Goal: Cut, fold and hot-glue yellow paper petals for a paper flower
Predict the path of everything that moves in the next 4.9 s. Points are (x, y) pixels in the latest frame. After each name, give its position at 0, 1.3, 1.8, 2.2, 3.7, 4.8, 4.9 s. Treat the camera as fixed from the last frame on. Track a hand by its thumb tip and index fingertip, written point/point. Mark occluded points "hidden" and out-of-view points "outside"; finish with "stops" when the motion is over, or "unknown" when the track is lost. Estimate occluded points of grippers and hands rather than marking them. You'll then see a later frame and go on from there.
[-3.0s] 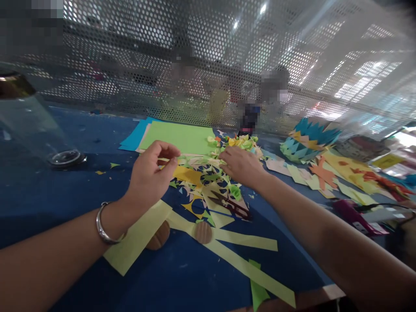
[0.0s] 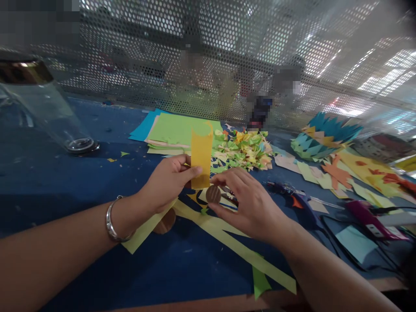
yellow paper piece: (201, 159) (204, 157) (202, 155) (204, 156) (228, 161) (196, 141) (195, 139)
small brown cardboard disc: (213, 195) (210, 183) (209, 182) (211, 183) (216, 184) (203, 168) (203, 168)
small dark red scissors: (229, 198) (229, 198) (229, 198) (229, 198) (229, 198) (245, 188) (240, 190)
left hand: (206, 168)/(206, 165) (217, 179)/(209, 161) (215, 176)/(212, 162) (212, 172)/(220, 168) unknown
right hand: (213, 203)/(212, 187) (220, 182)/(224, 174) (216, 190)/(220, 169) (216, 193)/(216, 177) (223, 182)/(230, 179) (243, 194)/(244, 192) (242, 189)/(242, 184)

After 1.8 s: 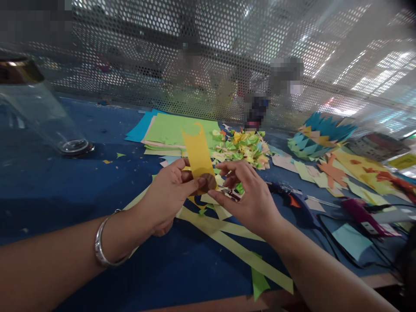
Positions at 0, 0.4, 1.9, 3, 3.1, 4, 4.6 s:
yellow paper piece: (199, 156) (201, 157) (226, 162) (193, 142) (192, 140) (200, 142) (197, 142)
small brown cardboard disc: (207, 183) (209, 184) (213, 185) (201, 169) (201, 169) (209, 174) (205, 171)
small dark red scissors: (231, 194) (231, 194) (231, 194) (243, 188) (238, 190) (222, 185) (228, 170)
left hand: (213, 177)/(209, 163) (210, 173)/(218, 169) unknown
right hand: (213, 191)/(218, 170) (214, 194)/(214, 178) (220, 183)/(227, 180) (241, 194)/(242, 192) (240, 189)/(239, 184) (223, 175)/(221, 186) (234, 169)/(229, 186)

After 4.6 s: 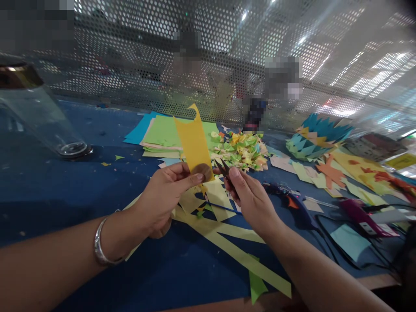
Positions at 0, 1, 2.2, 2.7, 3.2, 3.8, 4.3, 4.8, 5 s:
yellow paper piece: (194, 145) (204, 147) (221, 154) (222, 160) (224, 163) (226, 168) (228, 170) (228, 177) (228, 173)
small brown cardboard disc: (202, 173) (209, 180) (204, 180) (205, 183) (206, 185) (207, 188) (205, 187) (206, 190) (206, 191)
small dark red scissors: (226, 172) (222, 177) (220, 178) (220, 180) (220, 183) (221, 186) (219, 185) hidden hidden
left hand: (208, 173)/(206, 171) (213, 181)/(212, 179) (207, 181)/(209, 180) (206, 184)/(210, 184) (207, 187)/(211, 187) (209, 189)/(211, 190) (210, 189)/(211, 190) (209, 194)/(206, 194) (209, 192)/(207, 197)
right hand: (231, 171)/(226, 188) (224, 178)/(229, 197) (223, 182)/(232, 201) (222, 182)/(232, 201) (221, 185)/(233, 201) (222, 187)/(234, 202) (221, 188)/(231, 202) (219, 190)/(236, 204) (220, 191)/(236, 204)

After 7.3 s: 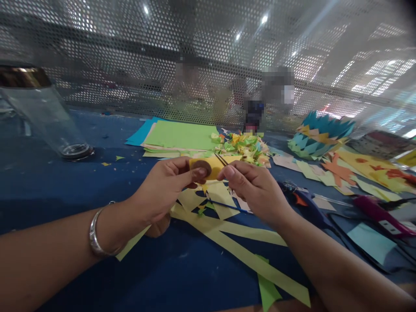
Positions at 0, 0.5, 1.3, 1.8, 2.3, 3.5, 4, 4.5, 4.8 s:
yellow paper piece: (214, 165) (217, 159) (209, 171) (205, 168) (205, 167) (206, 167) (205, 169) (202, 172) (203, 172)
small brown cardboard disc: (202, 169) (202, 168) (208, 177) (205, 177) (205, 176) (206, 175) (207, 176) stops
small dark red scissors: (224, 163) (218, 169) (220, 175) (218, 173) (217, 172) hidden hidden hidden (219, 173)
left hand: (212, 170)/(211, 171) (210, 169)/(212, 168) (215, 182)/(217, 186) (215, 178)/(216, 185) (213, 179)/(214, 186) (216, 177)/(215, 183) (216, 179)/(216, 184) (215, 182)/(218, 185) (216, 183)/(218, 188)
right hand: (223, 169)/(225, 186) (223, 169)/(223, 191) (220, 175)/(229, 196) (220, 176)/(232, 196) (221, 175)/(232, 195) (223, 174)/(234, 195) stops

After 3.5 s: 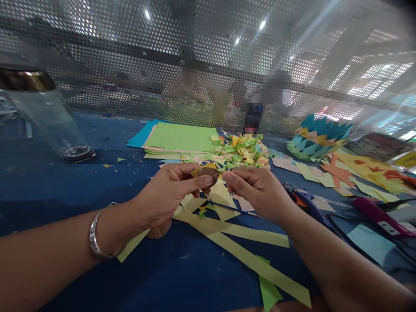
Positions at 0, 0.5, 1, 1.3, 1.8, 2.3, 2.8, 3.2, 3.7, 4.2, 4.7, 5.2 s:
yellow paper piece: (207, 168) (207, 170) (204, 174) (204, 174) (206, 177) (207, 175) (210, 182) (213, 173) (208, 165) stops
small brown cardboard disc: (207, 176) (208, 177) (210, 179) (211, 180) (210, 183) (208, 182) (207, 188) (211, 181) (207, 174) (208, 175) stops
small dark red scissors: hidden hidden hidden (220, 174) (219, 176) (219, 178) (233, 183) (234, 172) (218, 170) stops
left hand: (217, 178)/(216, 184) (217, 181)/(218, 185) (217, 183)/(219, 186) (217, 184)/(219, 189) (217, 188)/(219, 195) (216, 188)/(218, 191) (219, 199)/(218, 205) (216, 179)/(214, 185) (211, 170)/(209, 175) (214, 170)/(211, 176) (216, 171)/(213, 177) (217, 173)/(214, 178)
right hand: (224, 175)/(235, 196) (224, 176)/(234, 196) (224, 178)/(235, 197) (224, 177)/(236, 198) (223, 181)/(236, 198) (223, 179)/(237, 197) (214, 195)/(222, 190) (219, 180)/(224, 184) (221, 171)/(223, 191) (223, 174)/(228, 193) (222, 176)/(230, 195) (224, 175)/(233, 195)

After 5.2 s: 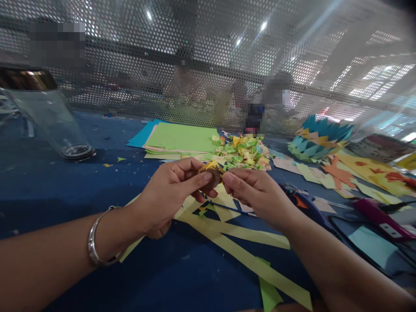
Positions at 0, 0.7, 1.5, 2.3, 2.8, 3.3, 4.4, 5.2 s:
left hand: (218, 173)/(214, 178) (216, 174)/(211, 181) (214, 175)/(208, 182) (216, 176)/(207, 187) (216, 179)/(213, 185) (217, 181)/(214, 191) (216, 184)/(213, 195) (218, 185)/(210, 196)
right hand: (224, 176)/(233, 195) (225, 175)/(234, 196) (224, 178)/(237, 198) (223, 178)/(236, 198) (223, 178)/(236, 199) (223, 180)/(236, 198) (223, 182)/(242, 199) (223, 180)/(244, 197)

